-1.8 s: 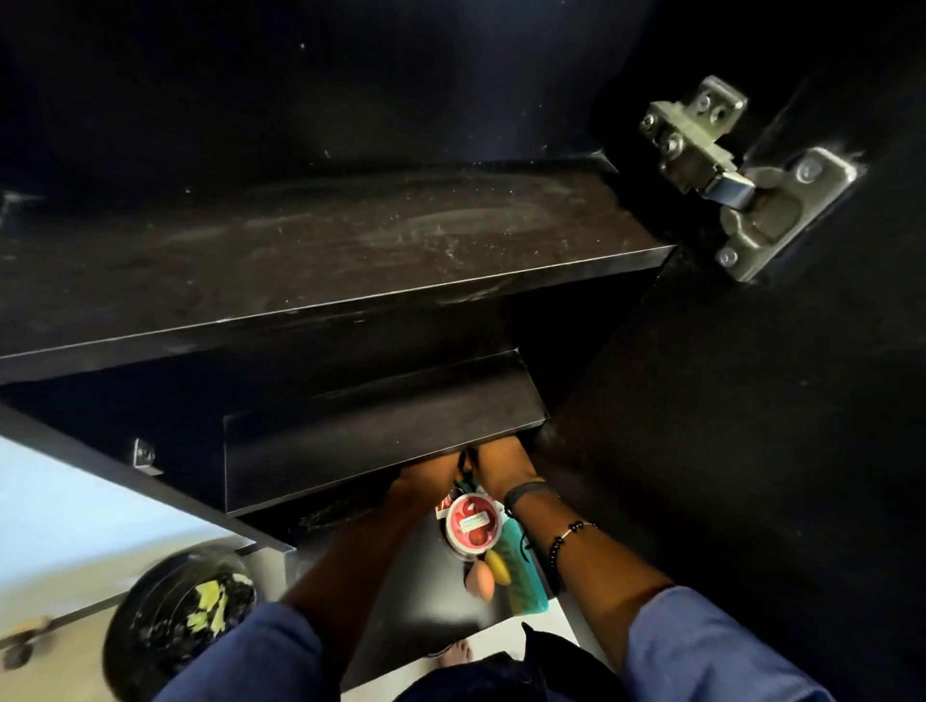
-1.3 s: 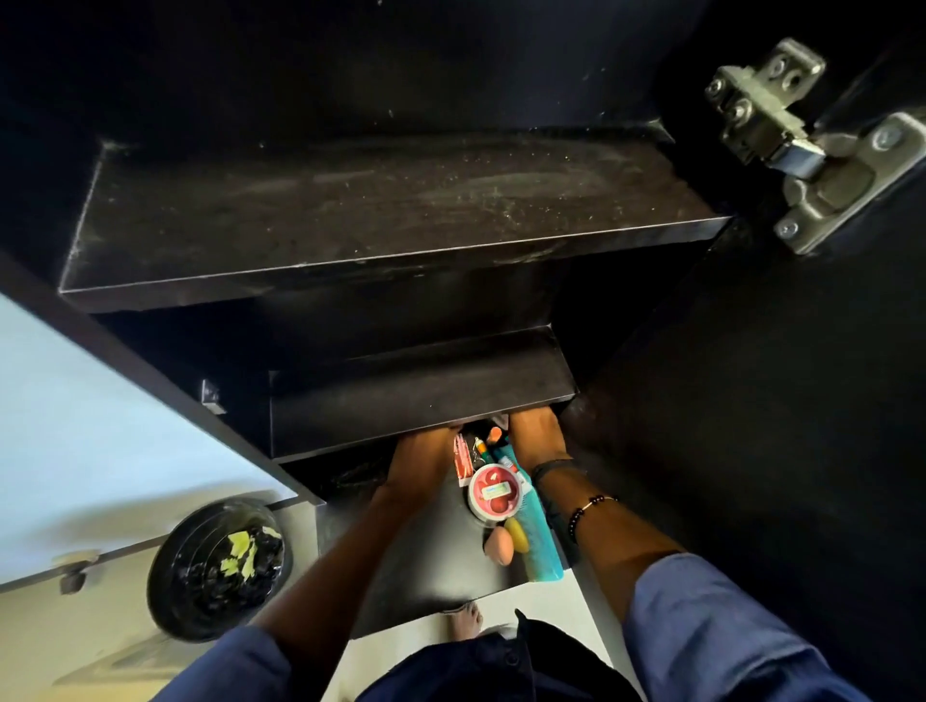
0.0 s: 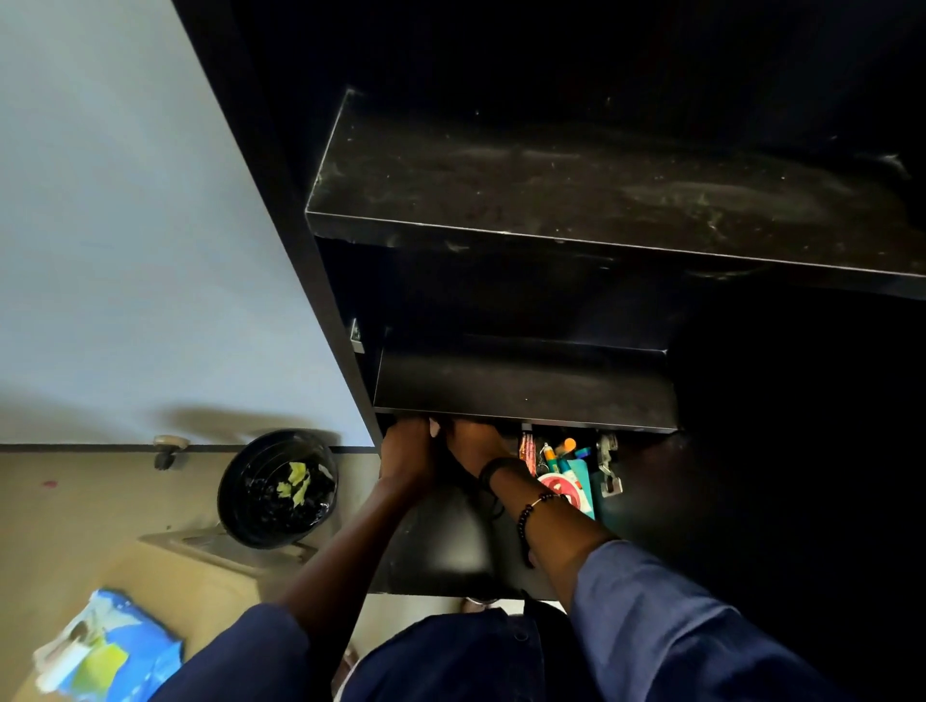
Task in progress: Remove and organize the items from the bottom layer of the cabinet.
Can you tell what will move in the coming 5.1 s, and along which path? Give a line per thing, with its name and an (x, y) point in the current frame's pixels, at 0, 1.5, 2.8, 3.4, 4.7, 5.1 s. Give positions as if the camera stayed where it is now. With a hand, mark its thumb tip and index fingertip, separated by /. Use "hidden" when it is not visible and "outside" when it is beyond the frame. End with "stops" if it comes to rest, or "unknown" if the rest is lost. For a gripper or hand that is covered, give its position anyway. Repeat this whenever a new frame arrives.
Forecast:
round white jar with red lid: (563, 492) (535, 490) (416, 458) stops
peach oval-topped bottle: (545, 556) (545, 556) hidden (533, 547) (385, 483) (383, 488)
yellow bottle: hidden hidden hidden (555, 547) (423, 507) (423, 510)
left hand: (433, 440)/(430, 443) (426, 556)/(423, 493) (429, 562)/(421, 510) (462, 576)/(458, 524) (388, 484)/(380, 487) (387, 493)/(373, 475)
right hand: (436, 422)/(439, 414) (512, 514)/(550, 460) (499, 539)/(519, 489) (537, 563)/(548, 532) (424, 504)/(421, 495) (424, 512)/(425, 479)

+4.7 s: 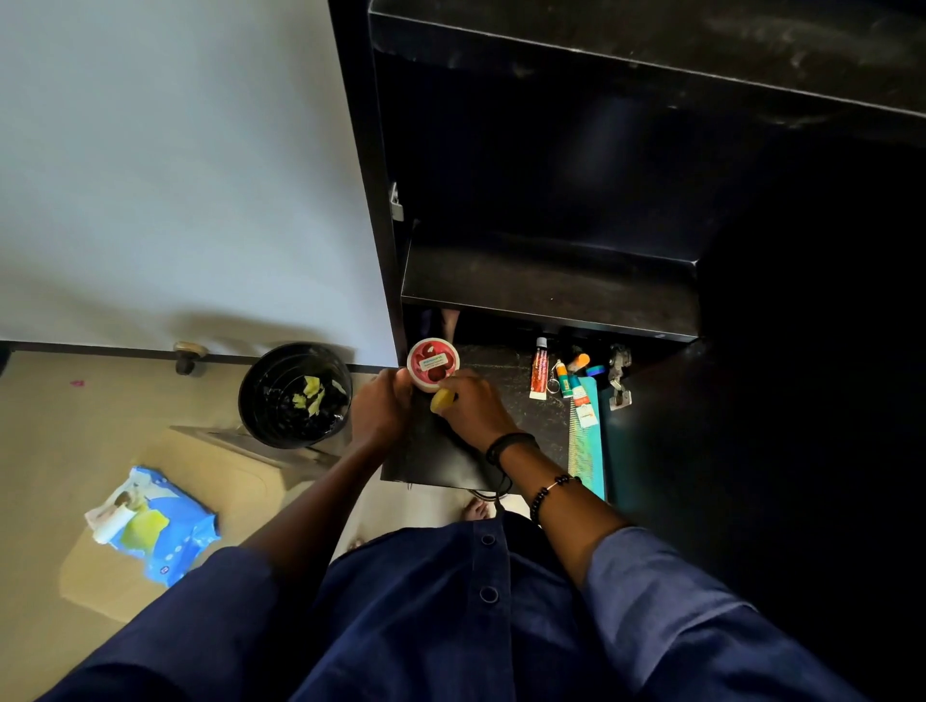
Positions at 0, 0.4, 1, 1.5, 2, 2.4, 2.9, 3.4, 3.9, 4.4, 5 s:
red toothpaste tube: (540, 371) (540, 371) (540, 371) (541, 356) (471, 355) stops
small bottle with orange cap: (579, 362) (579, 362) (579, 362) (579, 362) (579, 362) (579, 362) (582, 362) (578, 363) (578, 360) (479, 406) (421, 420)
left hand: (408, 380)/(400, 384) (408, 387)/(394, 372) (482, 422)/(481, 374) (460, 409)/(471, 359) (435, 414)/(443, 363) (447, 419)/(459, 371) (487, 426)/(512, 385) (486, 429)/(501, 398) (486, 429)/(498, 397) (478, 424)/(470, 389) (433, 423)/(431, 402)
right hand: (442, 400)/(439, 394) (442, 407)/(443, 379) (539, 403)/(553, 392) (542, 379)/(549, 372) (469, 376)/(472, 375) (524, 372)/(535, 358) (584, 367)/(586, 355) (584, 371)/(579, 367) (582, 358)/(584, 353) (487, 406)/(496, 386) (549, 408)/(557, 389)

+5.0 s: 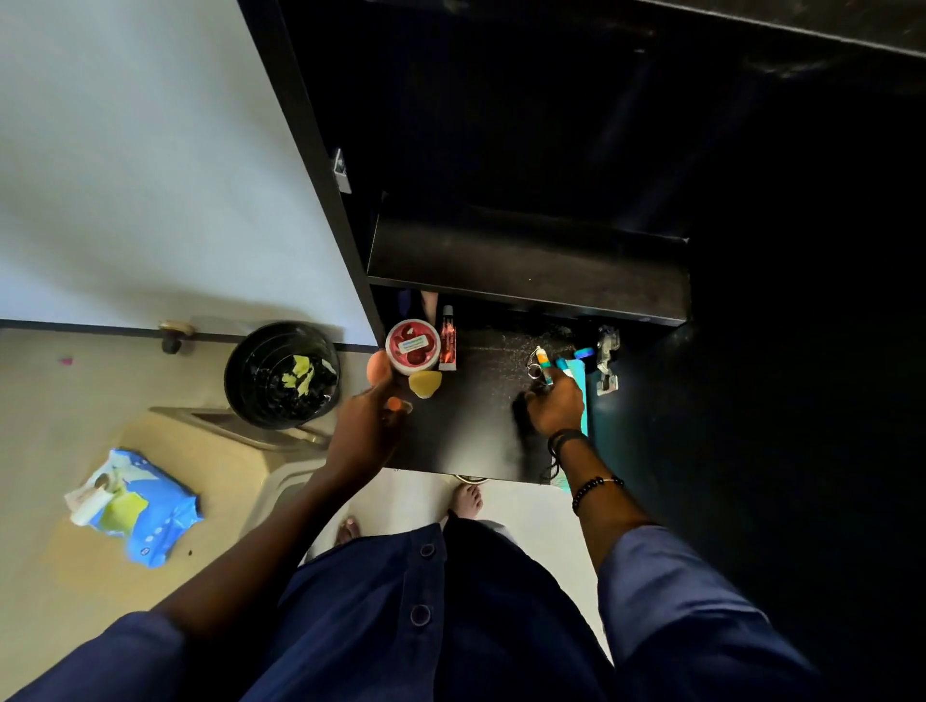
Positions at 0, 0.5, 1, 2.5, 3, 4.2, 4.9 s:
small green tube with yellow cap: (544, 365) (501, 345) (462, 326) (450, 346) stops
bunch of teal and orange combs: (579, 412) (579, 412) (579, 412) (569, 424) (565, 422) (543, 453) (408, 493)
left hand: (407, 409)/(406, 387) (405, 395)/(405, 374) (399, 401)/(402, 385) (404, 423)/(407, 381) (406, 433)/(414, 394) (410, 459)/(420, 428) (392, 497)/(384, 483)
right hand: (532, 393)/(542, 373) (538, 366)/(541, 346) (456, 342)/(460, 344) (562, 455)/(582, 436) (548, 450)/(581, 442) (510, 459)/(538, 460) (399, 479)/(410, 473)

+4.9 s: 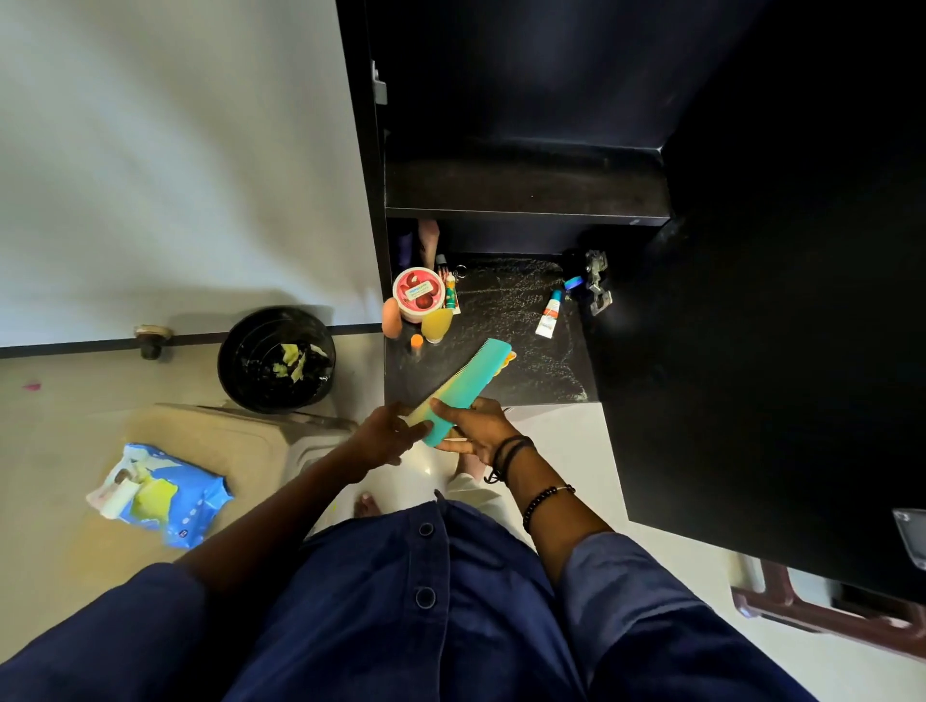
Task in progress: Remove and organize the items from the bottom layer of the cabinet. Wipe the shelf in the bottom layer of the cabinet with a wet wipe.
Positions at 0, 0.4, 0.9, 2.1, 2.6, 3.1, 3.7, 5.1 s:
white tube with teal cap: (550, 316) (550, 316) (550, 316) (536, 298) (456, 295) (457, 292) (457, 292) hidden
bunch of teal and orange combs: (462, 391) (425, 391) (420, 366) (430, 362) stops
small bottle with blue cap: (573, 284) (573, 284) (573, 284) (573, 284) (573, 284) (577, 280) (525, 282) hidden
left hand: (430, 424)/(418, 417) (384, 414)/(384, 403) (374, 399)/(359, 370) (436, 339)/(417, 294) (437, 327)/(414, 288) (456, 332)/(436, 287) (454, 342)/(432, 296) (367, 392)/(344, 362)
right hand: (433, 408)/(439, 406) (434, 397)/(432, 397) (455, 388)/(461, 366) (535, 319)/(535, 316) (453, 292)/(447, 289) (541, 302)/(559, 277) (516, 282)/(520, 279) (388, 336)/(401, 333)

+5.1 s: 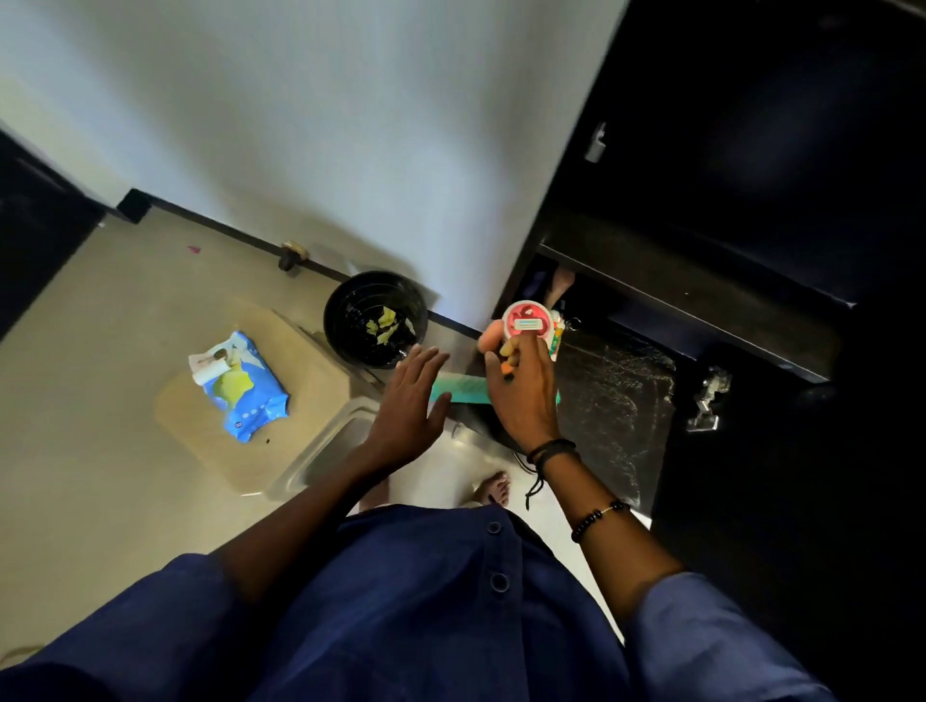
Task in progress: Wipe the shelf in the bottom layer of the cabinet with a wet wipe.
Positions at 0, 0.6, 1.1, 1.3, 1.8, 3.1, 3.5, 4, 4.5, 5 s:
yellow wet wipe: hidden (235, 384) (235, 384) (235, 382) (230, 380) (214, 375) (231, 379) (334, 391) (433, 388) (495, 387)
left hand: (441, 394)/(436, 357) (248, 437)/(229, 410) (235, 418)/(230, 383) (240, 415)/(238, 385) (224, 398)/(229, 393) (194, 378)/(199, 374) (225, 378)/(212, 374) (299, 374)/(302, 373) (405, 365)/(405, 360) (471, 367)/(462, 375)
right hand: (485, 355)/(497, 358) (271, 411)/(263, 387) (253, 412)/(235, 383) (252, 417)/(236, 386) (264, 419)/(261, 379) (217, 386)/(211, 391) (244, 385)/(224, 388) (381, 390)/(359, 386) (447, 393)/(446, 381) (509, 393)/(507, 388)

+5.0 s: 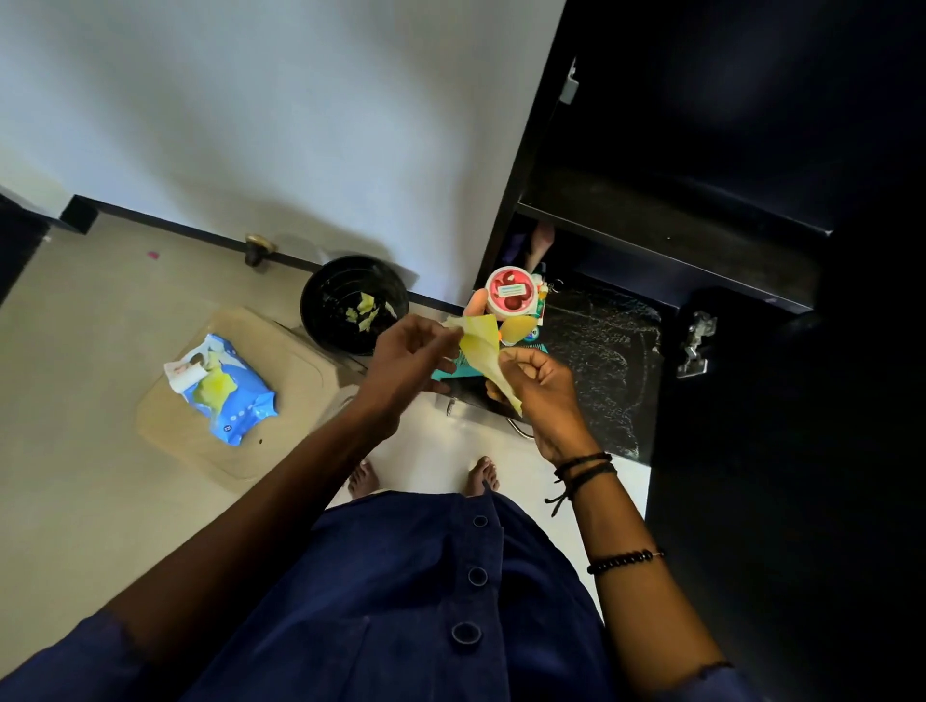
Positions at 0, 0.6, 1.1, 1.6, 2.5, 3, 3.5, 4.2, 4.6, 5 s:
yellow wet wipe: (486, 355) (514, 370) (548, 381) (624, 377) (619, 294) (584, 401) (584, 325) (629, 344) (635, 441) (586, 429)
left hand: (460, 336)/(452, 347) (506, 392)/(503, 333) (540, 375)/(535, 372) (572, 376)/(576, 330) (566, 311)/(621, 231) (556, 317)/(625, 229) (558, 309)/(625, 228) (558, 313)/(624, 230) stops
right hand: (501, 359)/(499, 354) (519, 384)/(518, 353) (551, 377)/(557, 364) (626, 379)/(626, 371) (604, 331)/(611, 292) (578, 433)/(566, 409) (570, 355)/(577, 324) (598, 372)/(617, 343) (619, 469)/(625, 437) (570, 471)/(575, 446)

